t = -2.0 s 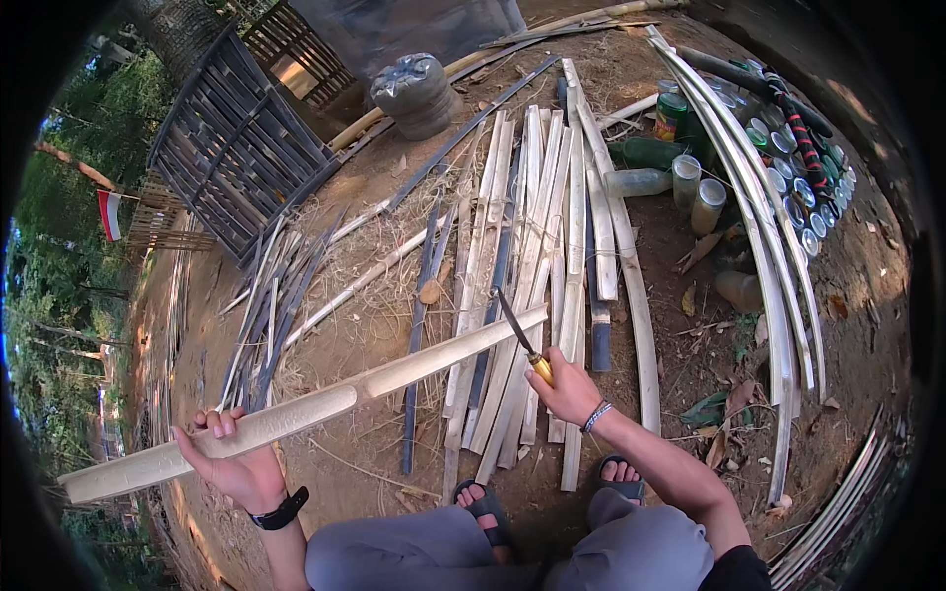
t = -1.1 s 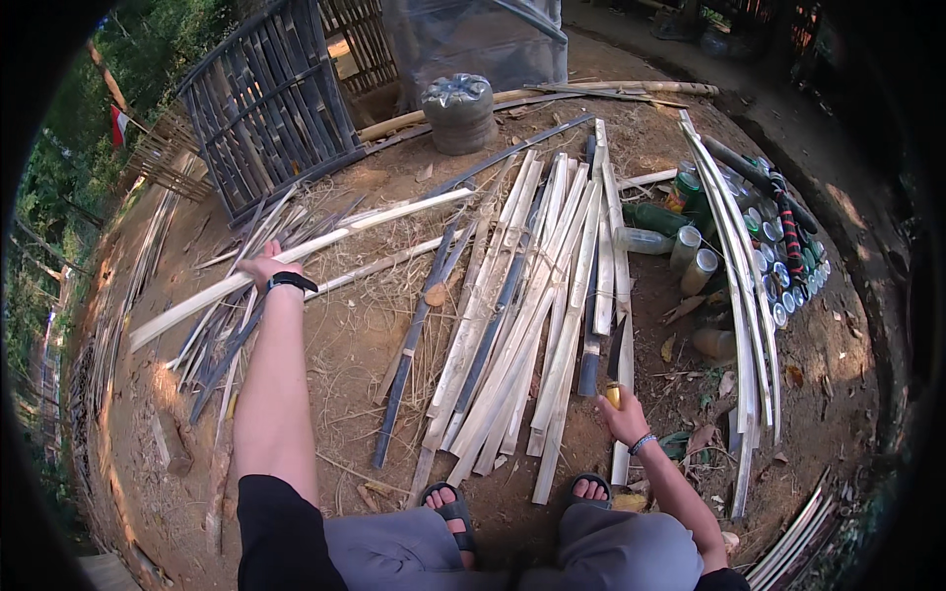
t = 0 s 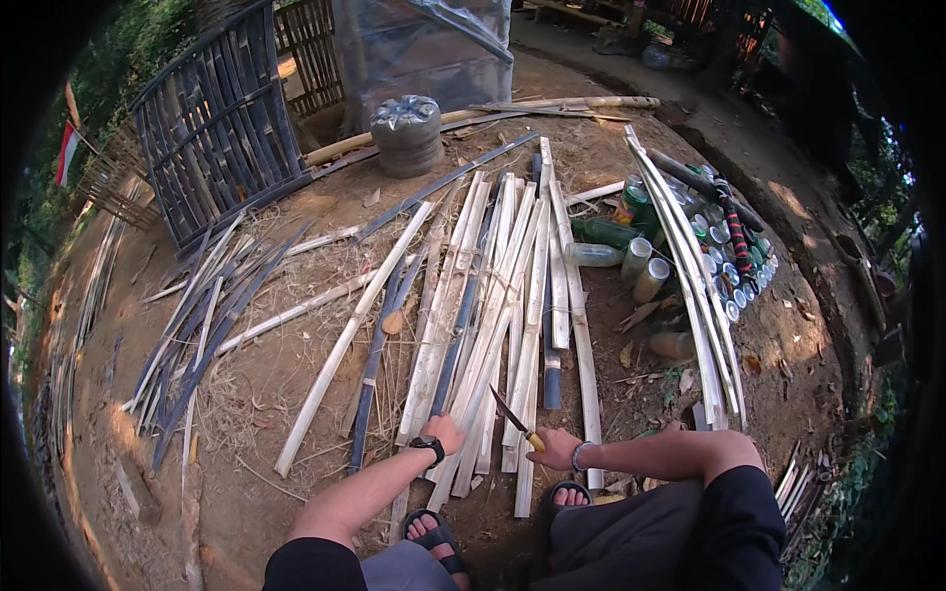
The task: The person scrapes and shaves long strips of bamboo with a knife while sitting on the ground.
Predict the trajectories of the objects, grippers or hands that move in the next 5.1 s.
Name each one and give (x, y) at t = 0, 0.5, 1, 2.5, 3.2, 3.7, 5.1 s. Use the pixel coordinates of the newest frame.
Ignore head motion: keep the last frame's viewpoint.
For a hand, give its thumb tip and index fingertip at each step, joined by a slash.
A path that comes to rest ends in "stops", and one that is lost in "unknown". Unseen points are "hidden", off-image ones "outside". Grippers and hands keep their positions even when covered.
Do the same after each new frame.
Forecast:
knife with yellow handle: (520, 424) (524, 412) (533, 409) (529, 412) (559, 300) (537, 206) (542, 133)
bamboo strip with one dark side: (489, 350) (488, 347) (489, 323) (407, 296) (458, 207) (476, 237) (371, 267)
left hand: (465, 433)/(445, 426) (470, 425)/(456, 416) (474, 397)/(490, 417) (413, 374)/(408, 383) (423, 363)/(411, 360) (400, 361)/(382, 355) (332, 336)/(333, 308)
right hand: (527, 456)/(538, 442) (528, 443)/(538, 429) (536, 444)/(549, 432) (535, 446)/(547, 434) (530, 328)/(543, 338) (498, 212)/(512, 223) (495, 155)/(508, 152)

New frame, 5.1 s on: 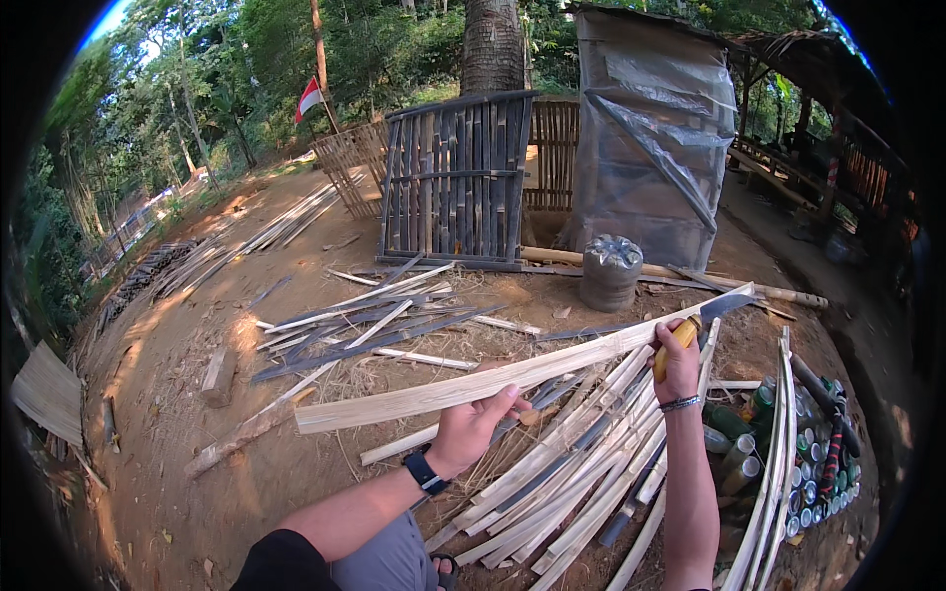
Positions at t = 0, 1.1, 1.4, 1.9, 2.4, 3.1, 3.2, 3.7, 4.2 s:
knife with yellow handle: (698, 321) (706, 362) (686, 387) (563, 531) (603, 488) (579, 499) (565, 511) (582, 496) (607, 478)
bamboo strip with one dark side: (547, 365) (598, 410) (609, 446) (611, 460) (599, 466) (595, 468) stops
left hand: (510, 390)/(517, 375) (507, 451)/(540, 466) (533, 528)/(554, 512) (505, 562)/(518, 547) (494, 560)/(504, 544) (496, 564)/(515, 551) stops
right hand: (660, 326)/(671, 327) (679, 360)/(688, 362) (663, 393)/(666, 398) (577, 548)/(592, 532) (607, 508)/(623, 511) (587, 519)/(599, 521) (578, 527)/(591, 528) (589, 516)/(599, 519) (596, 497)/(604, 503)

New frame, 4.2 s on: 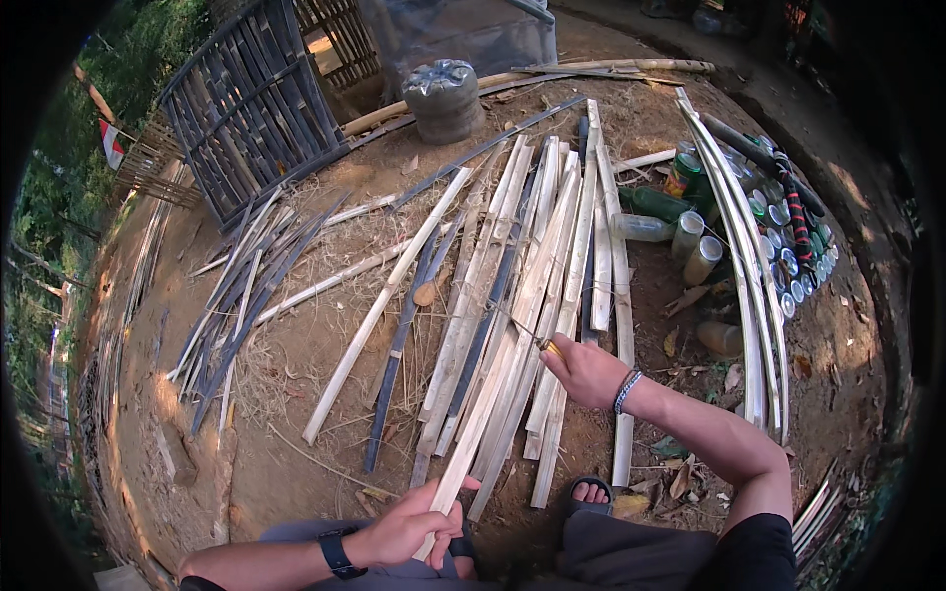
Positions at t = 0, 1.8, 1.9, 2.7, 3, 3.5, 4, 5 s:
knife with yellow handle: (538, 340) (528, 321) (549, 311) (483, 334) (453, 385) (506, 317) (459, 382) (445, 356)
bamboo strip with one dark side: (510, 347) (508, 342) (510, 342) (458, 307) (462, 339) (483, 340) (468, 356) (459, 347)
left hand: (453, 521)/(475, 487) (432, 526)/(446, 464) (430, 520)/(441, 453) (279, 491)/(349, 459) outside outside outside outside
right hand: (537, 373)/(553, 370) (541, 336)/(557, 339) (544, 325)/(561, 328) (498, 357)/(519, 356) (488, 399)/(506, 386) (512, 360)/(527, 349) (504, 396)/(520, 384) (479, 388)/(497, 373)

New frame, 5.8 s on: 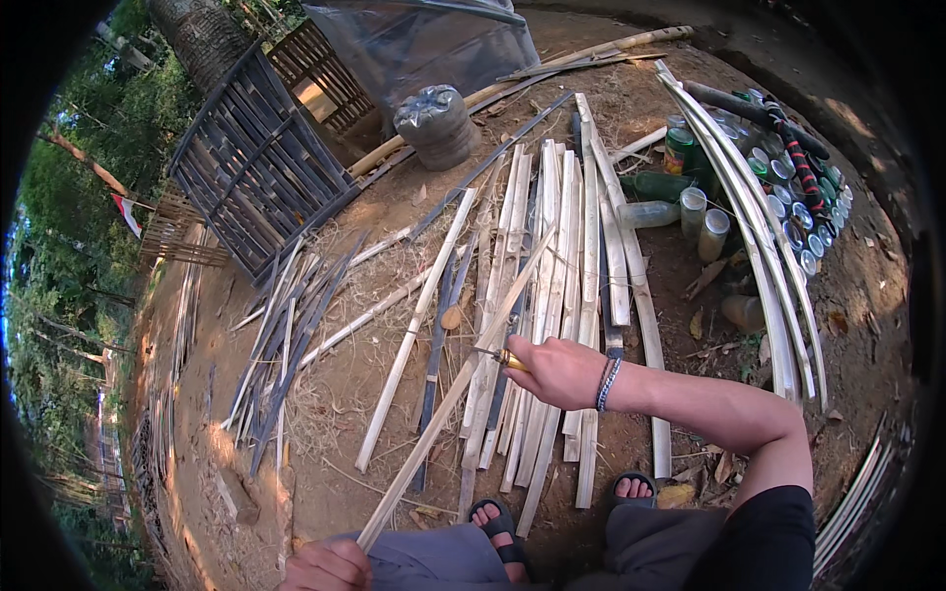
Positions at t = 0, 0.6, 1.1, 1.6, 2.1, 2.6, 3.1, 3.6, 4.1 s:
knife with yellow handle: (498, 356) (482, 368) (482, 399) (526, 363) (539, 351) (514, 341) (511, 345) (468, 352) (448, 416)
bamboo strip with one dark side: (463, 378) (469, 385) (487, 390) (496, 388) (486, 380) (468, 373) (446, 371) (379, 378) (370, 440)
left hand: outside outside outside outside outside outside outside (240, 442)/(274, 438) (210, 509)/(248, 537)
right hand: (507, 378)/(524, 363) (512, 388)/(530, 372) (519, 410)/(537, 395) (545, 395)/(566, 381) (551, 363)/(570, 357) (531, 362)/(551, 355) (516, 369)/(534, 363) (488, 376)/(507, 367) (475, 434)/(493, 421)

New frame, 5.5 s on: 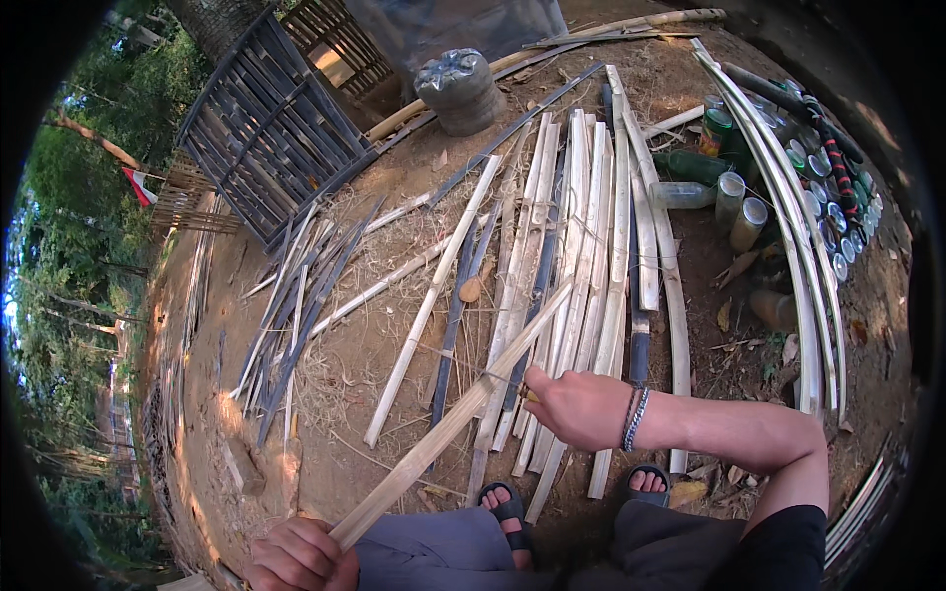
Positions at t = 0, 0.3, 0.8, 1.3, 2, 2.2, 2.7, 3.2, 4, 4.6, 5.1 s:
knife with yellow handle: (510, 386) (547, 352) (532, 353) (575, 323) (494, 381) (498, 370) (517, 343) (500, 391) (610, 300) (643, 294) (647, 310)
bamboo strip with one dark side: (443, 431) (470, 431) (478, 420) (408, 435) (383, 425) (376, 434) (404, 420) (412, 414) (424, 386) (318, 367) (308, 351)
left hand: outside outside outside (234, 544)/(267, 556) (193, 516)/(237, 496) (168, 536)/(221, 521) (203, 482)/(259, 514) (218, 480)/(268, 512) (215, 462)/(253, 479) (263, 434)/(279, 406) (269, 381)/(297, 377)
right hand: (538, 406)/(555, 390) (557, 383)/(572, 370) (568, 372)/(580, 362) (585, 343)/(597, 336) (514, 390)/(530, 386) (497, 398)/(510, 391) (528, 375)/(535, 364) (529, 397)/(549, 392) (596, 307)/(609, 318) (647, 304)/(653, 313) (644, 321)/(652, 323)

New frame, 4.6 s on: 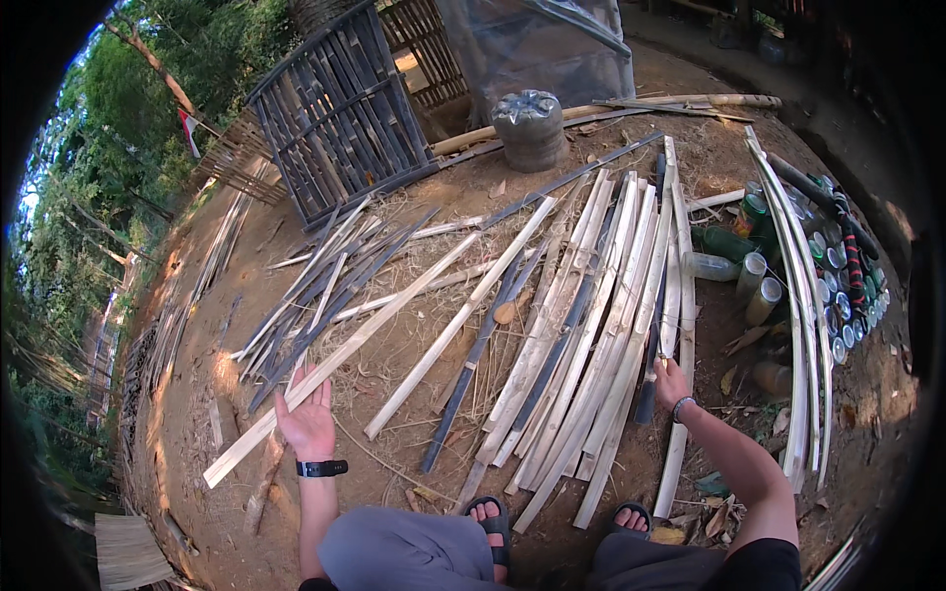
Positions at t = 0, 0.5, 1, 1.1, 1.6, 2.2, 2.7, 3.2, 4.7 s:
knife with yellow handle: (659, 350) (660, 365) (668, 367) (663, 369) (674, 373) (669, 370) (675, 374) (668, 375) (668, 378)
bamboo strip with one dark side: (352, 343) (345, 326) (339, 310) stops
bamboo strip with one grey side: (609, 377) (609, 377) (609, 377) (609, 377) (609, 377) (629, 381) stops
left hand: (278, 392)/(302, 369) (289, 346)/(313, 352) (524, 456)/(506, 438) (546, 486)/(522, 469) (544, 507)/(519, 505) (560, 504)/(552, 503) (523, 469)/(513, 461) (506, 443)/(506, 425) (499, 436)/(484, 430)
right hand: (661, 359)/(664, 370) (656, 373)/(662, 378) (654, 387)/(673, 378) (651, 390)/(672, 380) (661, 394)/(681, 385) stops

